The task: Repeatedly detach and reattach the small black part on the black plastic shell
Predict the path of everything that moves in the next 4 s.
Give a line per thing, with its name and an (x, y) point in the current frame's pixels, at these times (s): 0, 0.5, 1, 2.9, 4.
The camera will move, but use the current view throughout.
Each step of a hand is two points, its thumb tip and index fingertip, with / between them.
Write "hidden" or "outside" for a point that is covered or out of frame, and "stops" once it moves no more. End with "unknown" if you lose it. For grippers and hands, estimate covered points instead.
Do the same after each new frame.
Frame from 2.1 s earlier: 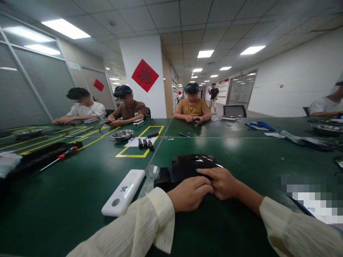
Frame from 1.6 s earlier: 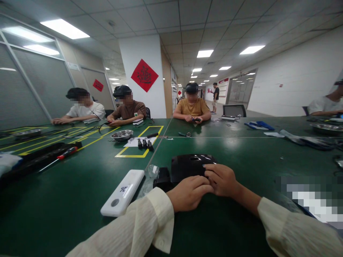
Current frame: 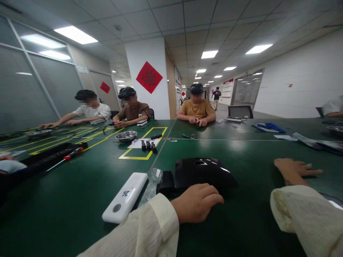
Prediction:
right hand: (275, 156)/(282, 154) (255, 154)/(252, 149) (227, 169)/(219, 162) (296, 181)/(297, 166) (252, 166)/(255, 153)

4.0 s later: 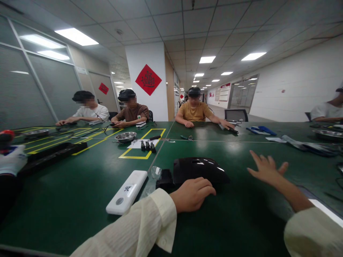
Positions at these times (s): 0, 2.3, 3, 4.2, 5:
small black part: (165, 181) hidden (170, 168) (194, 154) (195, 156)
left hand: (203, 195)/(214, 194) (198, 186)/(208, 179) (195, 179)/(206, 174) (201, 186)/(209, 181) (201, 186)/(209, 180)

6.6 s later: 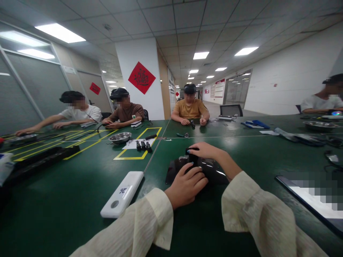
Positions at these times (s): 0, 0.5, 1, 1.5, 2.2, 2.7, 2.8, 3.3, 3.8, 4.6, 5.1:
glossy black plastic shell: (198, 168) (197, 173) (193, 164) (192, 159) (191, 157) (191, 158) (190, 158) (188, 159) (190, 160) (200, 160) (195, 164)
small black part: (192, 155) (203, 160) (205, 157) (203, 154) (203, 154) (203, 154) (203, 154) (203, 156) (203, 156) (209, 160) (205, 163)
left hand: (197, 187)/(207, 181) (190, 180)/(191, 171) (221, 211)/(227, 201) (221, 175)/(214, 161) (220, 170)/(214, 161) (223, 170)/(213, 161) (221, 170)/(213, 163) (216, 171)/(213, 166) (217, 170)/(216, 168) (181, 159)/(183, 157) (184, 159)/(182, 157)
right hand: (188, 152)/(187, 153) (202, 153)/(199, 152) (207, 148)/(203, 148) (205, 145)/(202, 147) (205, 145)/(201, 146) (207, 148)/(201, 147) (206, 148)/(201, 147) (205, 149)/(200, 149) (206, 150)/(200, 149) (212, 154)/(206, 152) (208, 159)/(203, 156)

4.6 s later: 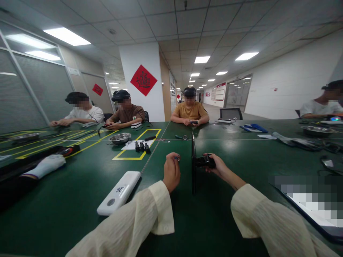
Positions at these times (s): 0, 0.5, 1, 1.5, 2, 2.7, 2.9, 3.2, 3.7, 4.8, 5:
glossy black plastic shell: (193, 161) (189, 164) (189, 165) (189, 165) (193, 167) stops
small black part: (205, 162) (201, 165) (202, 165) (202, 165) (207, 168) stops
left hand: (176, 160)/(178, 158) (180, 161)/(178, 159) (182, 161)/(181, 160) (183, 161)/(181, 160) (183, 162)/(182, 161) (183, 162)/(183, 160) (183, 162)/(182, 159) (183, 162)/(183, 160) (184, 163)/(184, 162) (185, 164)/(186, 172) (185, 164)/(185, 170)
right hand: (208, 156)/(203, 154) (204, 161)/(199, 158) (204, 162)/(198, 158) (204, 162)/(199, 159) (204, 162)/(199, 161) stops

